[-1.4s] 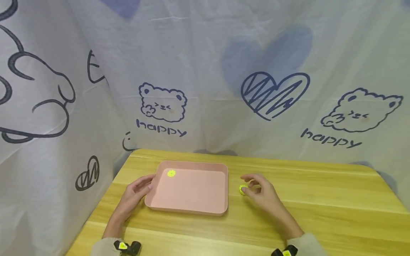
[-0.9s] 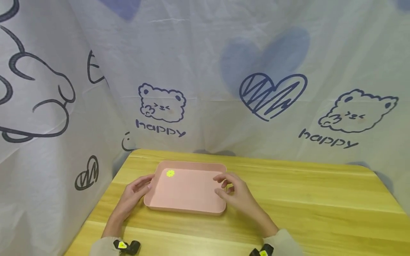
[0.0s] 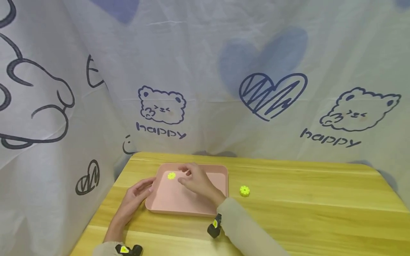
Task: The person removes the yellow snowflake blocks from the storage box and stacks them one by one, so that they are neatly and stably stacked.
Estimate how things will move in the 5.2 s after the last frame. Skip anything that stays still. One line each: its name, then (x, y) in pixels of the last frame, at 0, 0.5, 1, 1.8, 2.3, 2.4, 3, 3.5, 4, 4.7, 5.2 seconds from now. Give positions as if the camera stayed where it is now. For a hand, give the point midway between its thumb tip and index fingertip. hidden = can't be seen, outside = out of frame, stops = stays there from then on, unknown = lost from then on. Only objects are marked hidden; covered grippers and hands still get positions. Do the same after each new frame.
yellow snowflake block: (172, 176) (171, 176) (171, 178) (173, 185) (182, 181) (185, 180) (193, 181) (203, 187) (218, 190) (235, 188) (242, 188)
right hand: (179, 171) (172, 171) (170, 176) (175, 181) (183, 178) (185, 178) (194, 179) (202, 185) (216, 187) (233, 186) (239, 186)

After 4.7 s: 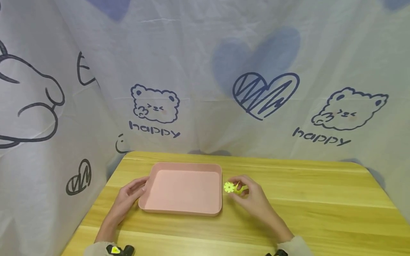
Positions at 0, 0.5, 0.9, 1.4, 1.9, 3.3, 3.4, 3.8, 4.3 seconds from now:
yellow snowflake block: (229, 187) (236, 186) stops
right hand: (226, 185) (233, 184) stops

